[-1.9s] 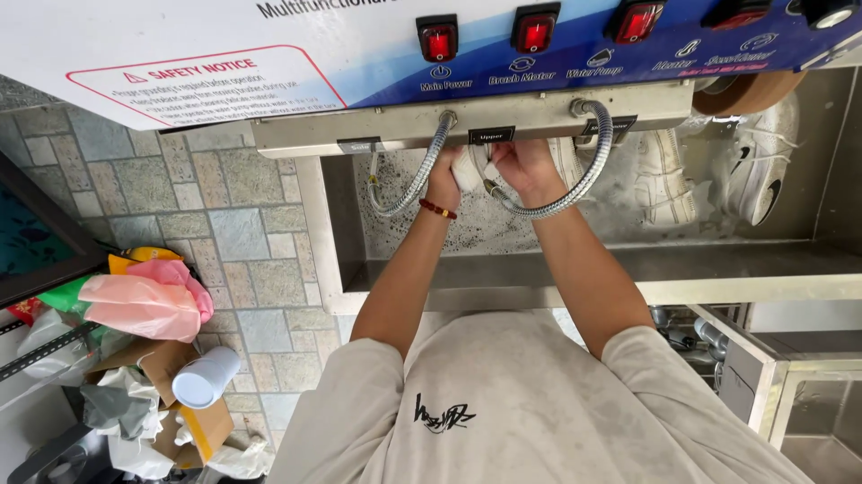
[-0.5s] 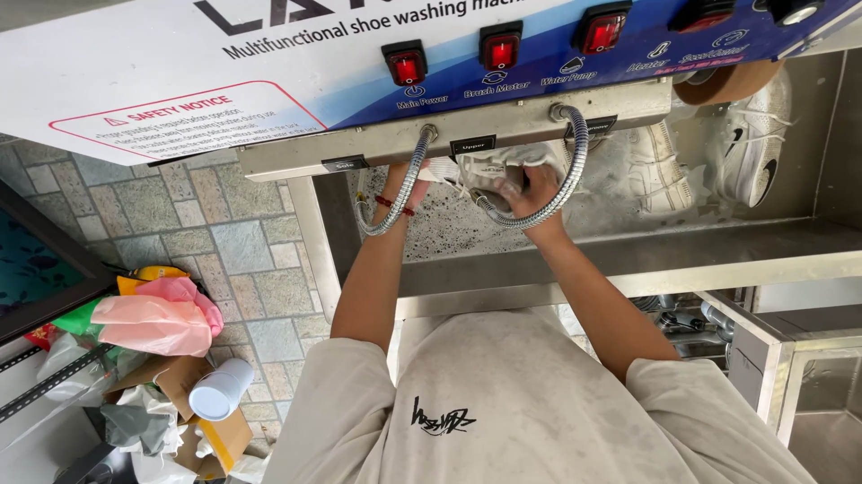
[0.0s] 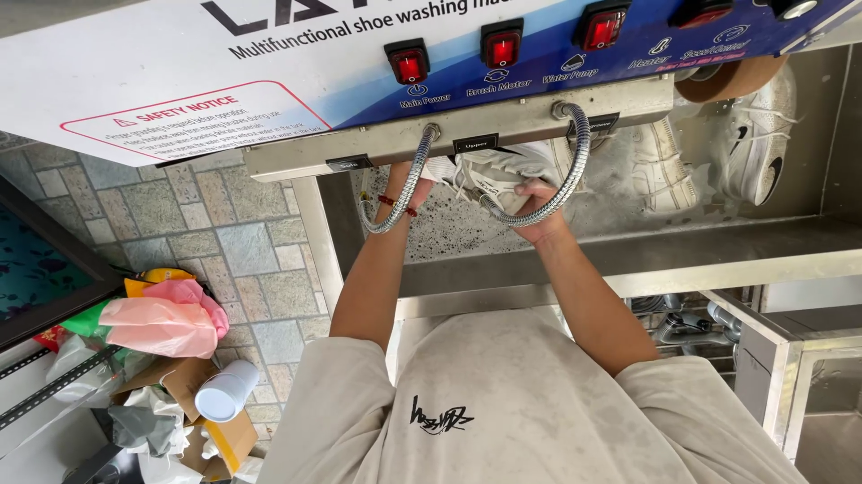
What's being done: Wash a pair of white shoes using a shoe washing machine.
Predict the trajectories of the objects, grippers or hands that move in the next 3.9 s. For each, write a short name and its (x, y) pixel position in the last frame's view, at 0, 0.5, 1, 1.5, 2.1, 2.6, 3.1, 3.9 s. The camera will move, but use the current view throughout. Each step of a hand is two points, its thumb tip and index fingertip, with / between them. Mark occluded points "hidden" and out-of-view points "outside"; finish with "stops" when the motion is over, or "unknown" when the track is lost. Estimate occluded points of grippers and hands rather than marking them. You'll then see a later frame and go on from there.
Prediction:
white sneaker with black swoosh: (501, 171) (519, 175) (517, 175) (519, 176) (509, 180) (534, 184) (544, 171) (529, 140)
left hand: (428, 150)/(426, 137) (434, 141)/(441, 137) (447, 150)/(447, 141) (452, 159)/(443, 146) (401, 214)/(400, 204) (432, 200)/(431, 180) (471, 122)/(476, 122) (455, 101)/(466, 103)
right hand: (517, 187)/(504, 174) (509, 181)/(495, 174) (511, 164)/(501, 162) (499, 171)/(495, 174) (497, 168)/(489, 165) (523, 194)/(518, 186) (530, 171)/(528, 170) (528, 118)/(527, 117)

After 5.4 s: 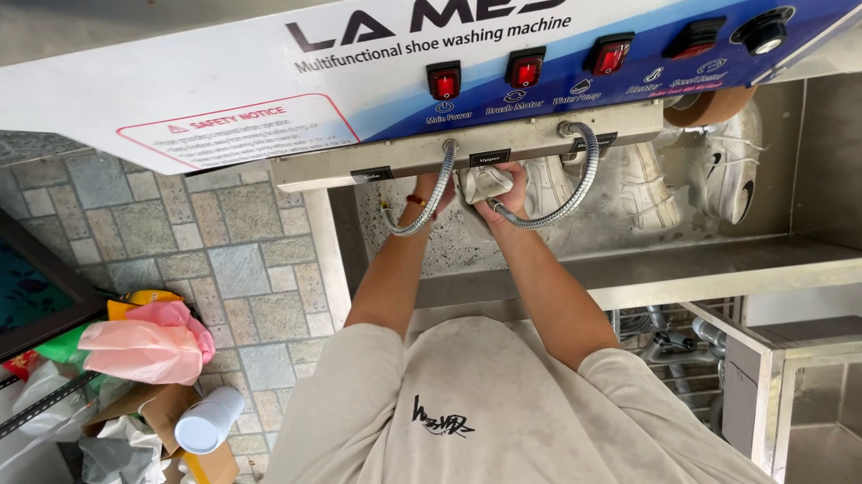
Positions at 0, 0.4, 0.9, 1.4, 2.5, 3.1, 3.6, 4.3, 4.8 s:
white sneaker with black swoosh: (482, 186) (465, 199) (465, 201) (463, 201) (455, 223) (462, 212) (473, 202) (467, 192) (464, 212)
left hand: (432, 144)/(452, 148) (435, 148)/(450, 148) (460, 178)/(450, 158) (439, 154)/(465, 155) (423, 182)/(446, 182) (426, 189)/(445, 180) (435, 181)/(455, 175) (423, 182)/(452, 171) (441, 178)/(453, 181)
right hand: (500, 159)/(488, 151) (521, 136)/(483, 115) (517, 126)/(485, 106) (517, 133)/(488, 115) (483, 210)/(472, 194) (482, 183)/(473, 176) (514, 180)/(479, 166) (485, 168)/(475, 158) (507, 139)/(479, 130)

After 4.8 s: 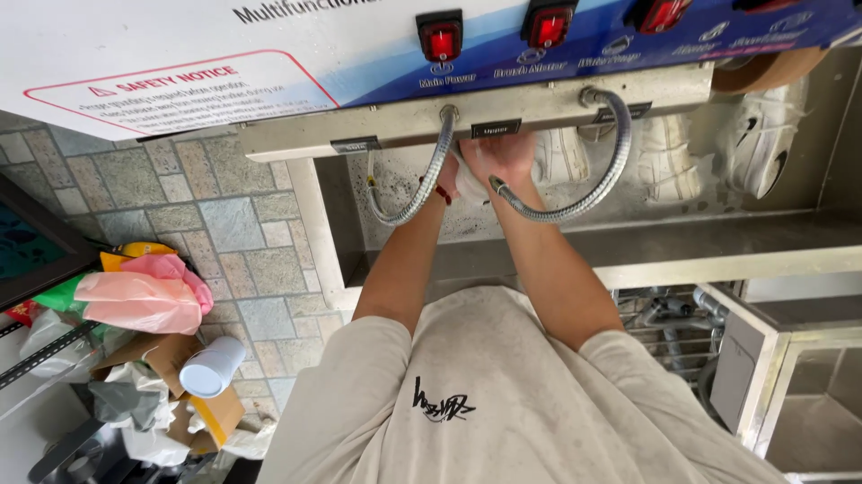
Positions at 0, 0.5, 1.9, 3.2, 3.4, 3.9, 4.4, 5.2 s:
left hand: (447, 135)/(461, 137) (442, 133)/(462, 132) (439, 164)/(446, 157) (470, 147)/(473, 142) (462, 147)/(468, 144) (452, 137)/(453, 125) (458, 138)/(461, 127) (464, 136)/(465, 134)
right hand: (521, 94)/(490, 82) (549, 92)/(496, 63) (491, 142)/(494, 131) (491, 136)/(497, 112) (483, 133)/(490, 111) (499, 127)/(499, 110) (499, 117)/(501, 95) (492, 140)/(488, 127)

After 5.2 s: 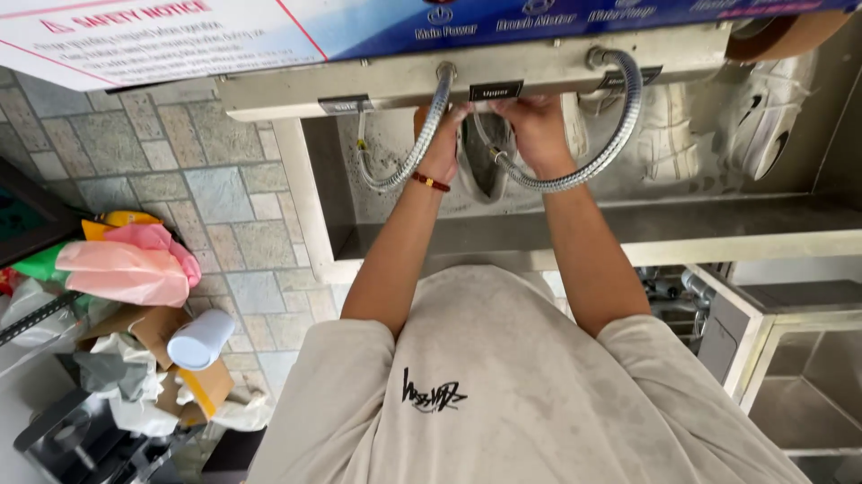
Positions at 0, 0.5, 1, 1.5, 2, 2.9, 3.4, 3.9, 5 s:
white sneaker with black swoosh: (482, 152) (482, 152) (484, 149) (477, 150) (482, 149) (477, 137) (477, 140) (479, 148) (480, 131)
left hand: (466, 101)/(467, 99) (464, 105)/(466, 109) (462, 106)/(458, 108) (465, 108)/(465, 116) (465, 109)/(466, 111) (443, 104)/(446, 105) (437, 109)/(429, 87) (419, 122)/(416, 116) (425, 95)/(410, 82)
right hand: (496, 104)/(493, 90) (496, 98)/(492, 85) (498, 95)/(495, 81) (499, 94)/(499, 77) (503, 100)/(501, 83) (566, 60)/(526, 45) (503, 99)/(508, 70) (498, 132)/(494, 122) (491, 127)/(484, 123)

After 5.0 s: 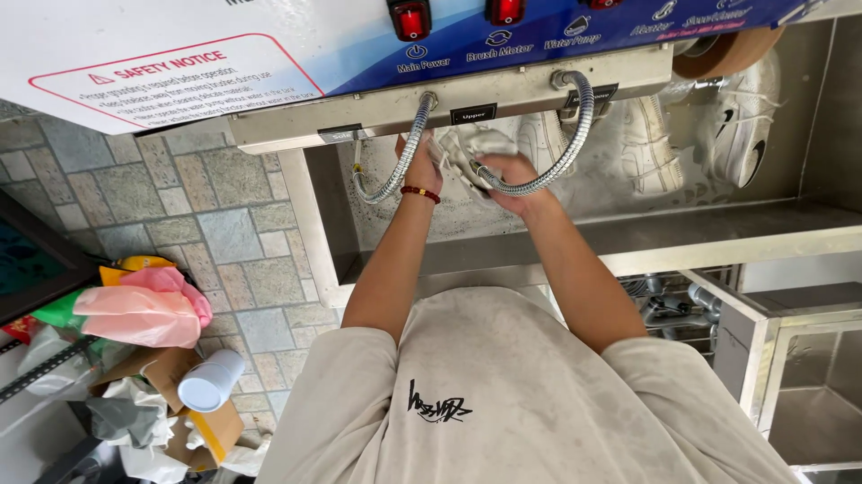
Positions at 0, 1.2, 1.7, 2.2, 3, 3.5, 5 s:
white sneaker with black swoosh: (474, 157) (462, 167) (472, 167) (465, 166) (461, 163) (457, 170) (461, 180)
left hand: (421, 129)/(406, 119) (440, 132)/(458, 133) (449, 130)/(464, 134) (441, 135)/(456, 135) (441, 134)/(445, 129) (427, 138)/(444, 141) (444, 131)/(449, 134)
right hand: (484, 152)/(477, 148) (485, 118)/(479, 116) (505, 114)/(489, 100) (479, 109)/(470, 100) (497, 90)/(469, 75) (476, 118)/(468, 113) (484, 123)/(486, 104)

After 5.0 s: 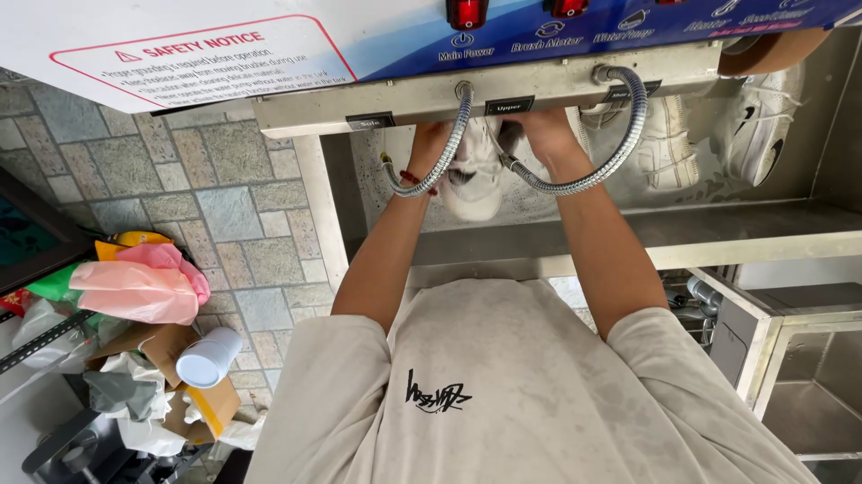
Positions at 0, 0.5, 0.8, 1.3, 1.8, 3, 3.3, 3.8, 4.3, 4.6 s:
white sneaker with black swoosh: (474, 168) (469, 162) (476, 153) (493, 191) (538, 204) (455, 117) (455, 119) (458, 118) (451, 133) (447, 132)
left hand: (459, 117)/(464, 120) (443, 105)/(444, 102) (437, 100)/(438, 99) (495, 164)/(494, 147) (523, 172)/(523, 167) (422, 54)/(423, 45) (410, 51)/(413, 41) (420, 59)/(421, 47) (424, 66)/(418, 50) (430, 67)/(421, 48)
right hand: (501, 110)/(505, 90) (497, 97)/(505, 84) (483, 121)/(485, 103) (501, 145)/(500, 146) (528, 166)/(525, 162) (469, 62)/(469, 49) (473, 52)/(474, 38) (478, 58)/(476, 45) (464, 80)/(462, 65) (463, 76)/(462, 59)

